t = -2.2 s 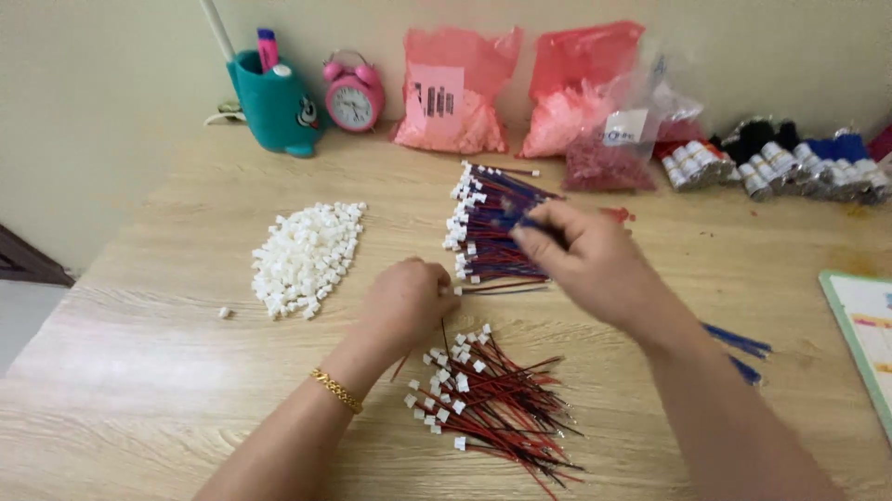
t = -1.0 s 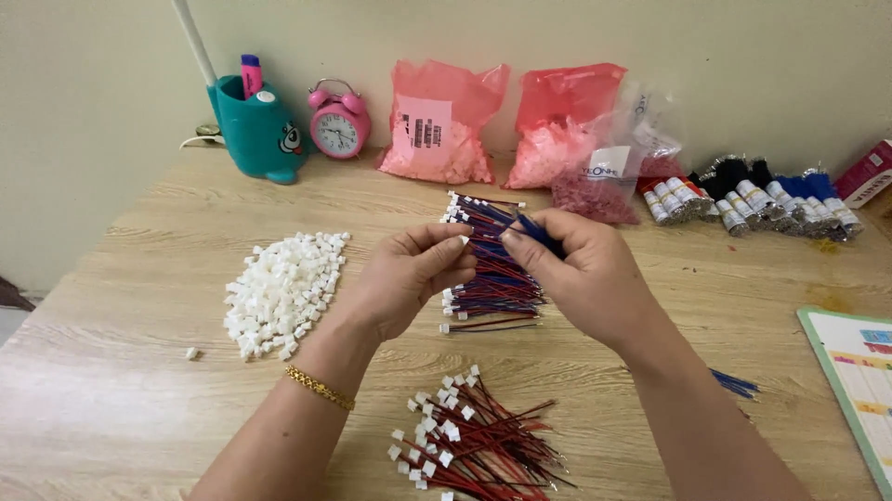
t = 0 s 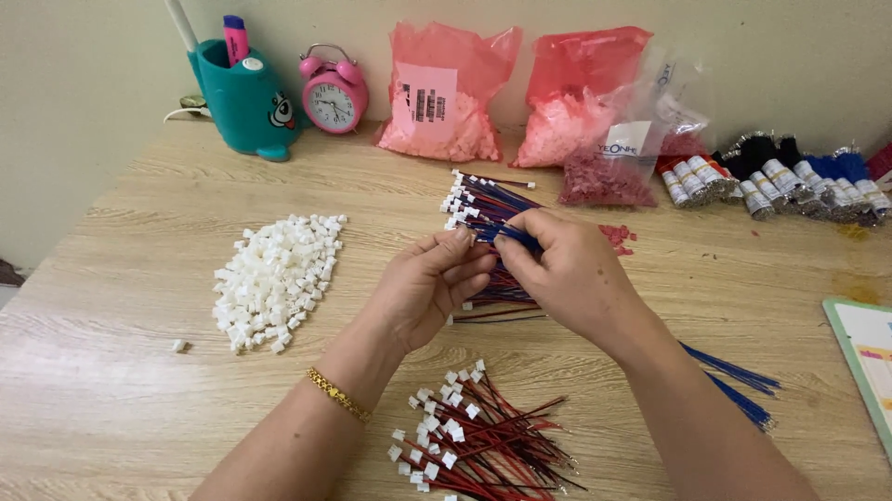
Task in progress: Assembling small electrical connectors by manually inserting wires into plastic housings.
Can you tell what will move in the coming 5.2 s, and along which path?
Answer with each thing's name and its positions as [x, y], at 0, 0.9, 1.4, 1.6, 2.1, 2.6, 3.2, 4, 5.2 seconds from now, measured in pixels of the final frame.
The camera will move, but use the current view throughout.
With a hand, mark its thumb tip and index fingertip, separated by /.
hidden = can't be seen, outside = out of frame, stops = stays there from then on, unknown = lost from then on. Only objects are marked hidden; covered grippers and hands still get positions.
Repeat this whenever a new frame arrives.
bunch of blue wires: [517, 238] [515, 238] [514, 239] [508, 243] [614, 179] [602, 260] [548, 314] [518, 269] [526, 242]
white connector with red and black wires: [489, 253] [491, 256] [491, 257] [493, 258] [517, 225] hidden hidden hidden hidden
white connector with red and black wires: hidden hidden hidden hidden hidden hidden hidden [488, 342] [494, 265]
left hand: [463, 232]/[470, 240] [466, 234]/[480, 248] [467, 235]/[485, 249] [470, 239]/[483, 251] [486, 206]/[486, 214] [448, 378]/[455, 363] [463, 434]/[459, 414] [463, 297]/[473, 276] [473, 248]/[477, 231]
right hand: [501, 244]/[499, 242] [500, 247]/[504, 243] [499, 245]/[506, 237] [492, 244]/[498, 245] [590, 185]/[586, 197] [591, 276]/[595, 289] [536, 325]/[540, 340] [511, 277]/[499, 288] [507, 252]/[503, 254]

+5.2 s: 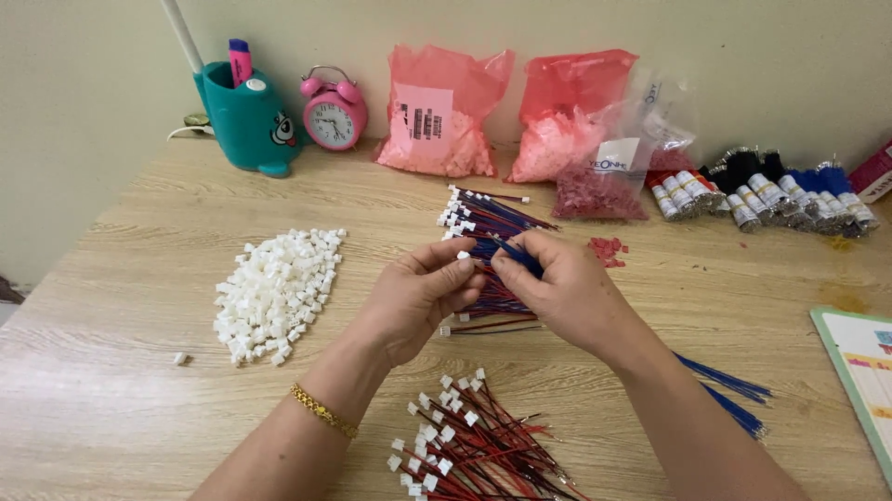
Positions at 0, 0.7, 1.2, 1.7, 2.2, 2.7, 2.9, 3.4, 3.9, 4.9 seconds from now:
bunch of blue wires: [520, 256] [514, 256] [514, 259] [513, 259] [513, 262] [507, 266] [548, 227] [575, 225] [613, 223] [520, 248]
white connector with red and black wires: [489, 278] [490, 275] [490, 277] [490, 277] [489, 277] [485, 279] [511, 265] hidden hidden hidden
white connector with red and black wires: [560, 483] [560, 483] [560, 483] [560, 483] [560, 483] [560, 483] [560, 483] [560, 483] [539, 424] [504, 324]
left hand: [468, 262]/[472, 246] [465, 263]/[475, 253] [465, 264]/[477, 256] [463, 264]/[476, 257] [465, 266]/[476, 259] [471, 272]/[476, 262] [470, 255]/[478, 249] [506, 343]/[518, 325] outside [487, 258]/[491, 249]
right hand: [502, 266]/[498, 267] [502, 258]/[500, 262] [501, 260]/[505, 269] [501, 258]/[504, 269] [499, 268]/[502, 272] [486, 281]/[494, 277] [528, 239]/[522, 226] unknown

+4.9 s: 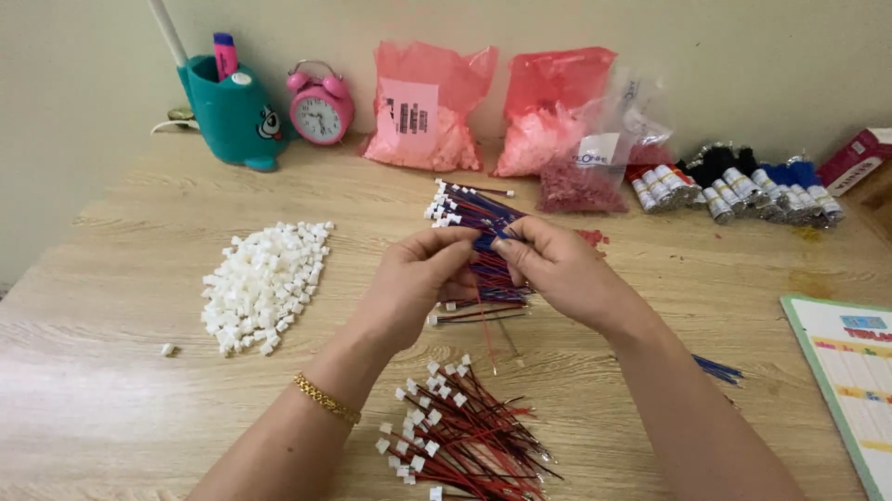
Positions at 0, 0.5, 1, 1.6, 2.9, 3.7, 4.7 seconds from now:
bunch of blue wires: [502, 235] [492, 255] [499, 248] [502, 248] [505, 254] [637, 171] [524, 230]
white connector with red and black wires: [488, 309] [468, 321] [470, 316] [509, 298] [510, 302] [497, 256] hidden
left hand: [470, 245]/[475, 237] [472, 254]/[476, 257] [465, 255]/[471, 256] [457, 250]/[467, 244] [459, 255]/[467, 249] [455, 239]/[457, 227] [433, 466]/[436, 442]
right hand: [503, 242]/[497, 254] [486, 264]/[482, 277] [482, 259]/[481, 254] [485, 260]/[483, 261] [484, 264]/[487, 266] [613, 176]/[614, 191] [514, 244]/[528, 271]

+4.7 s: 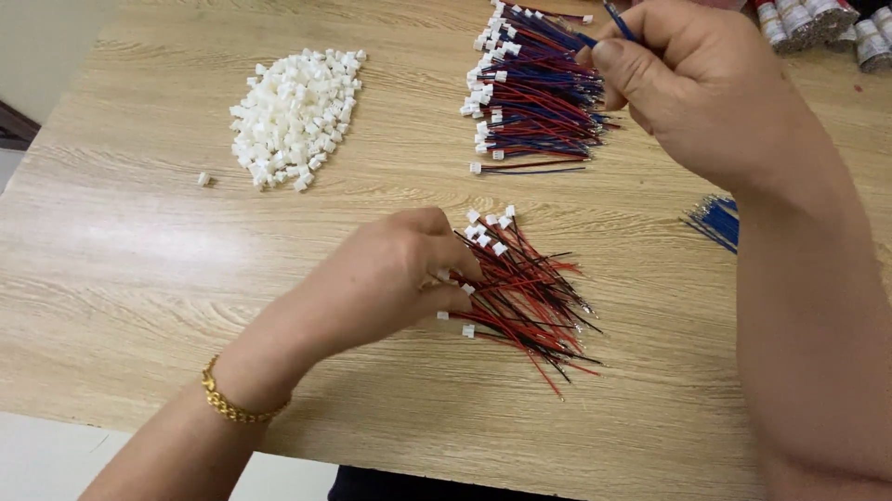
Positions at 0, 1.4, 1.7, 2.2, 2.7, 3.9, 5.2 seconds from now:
bunch of blue wires: [616, 26] [602, 59] [600, 67] [585, 79] [581, 78] [594, 81] [665, 22]
white connector with red and black wires: [499, 312] [573, 118] [571, 117] [576, 129] [583, 136] [560, 114] [578, 92]
left hand: [472, 304]/[477, 283] [530, 95]/[535, 83] [537, 88]/[540, 83] [530, 83]/[532, 80] [531, 96]/[537, 94] [516, 97]/[531, 84] [523, 69]/[532, 55]
right hand: [598, 50]/[611, 90] [586, 68]/[580, 104] [579, 72]/[563, 93] [571, 84]/[558, 108] [564, 84]/[554, 102] [560, 92]/[558, 94] [623, 44]/[613, 46]

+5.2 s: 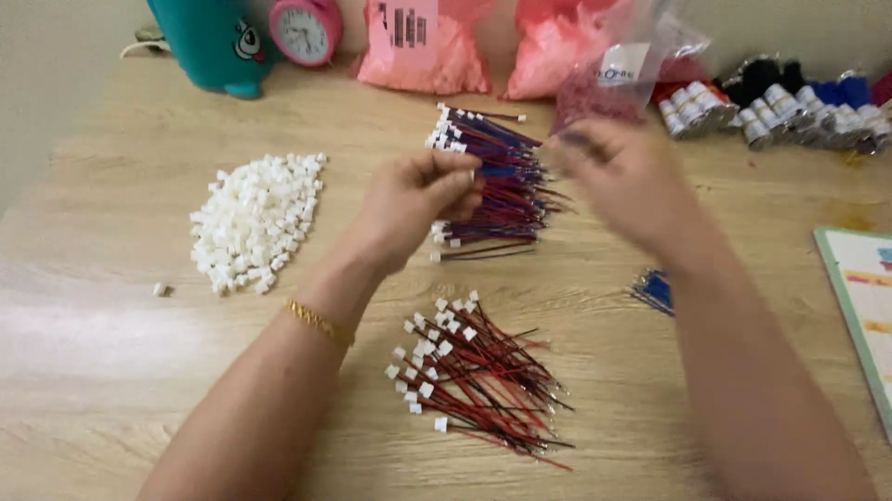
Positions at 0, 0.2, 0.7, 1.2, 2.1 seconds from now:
bunch of blue wires: [577, 141] [646, 95] [609, 124] [568, 154] [515, 184]
white connector with red and black wires: hidden hidden hidden [444, 373] [538, 238]
left hand: [466, 176]/[473, 162] [455, 171]/[466, 160] [399, 360]/[413, 341] [394, 311]/[405, 310] [492, 185]/[488, 193]
right hand: [546, 159]/[539, 158] [623, 101]/[624, 136] [580, 117]/[581, 145] [545, 159]/[542, 173] [510, 191]/[504, 199]

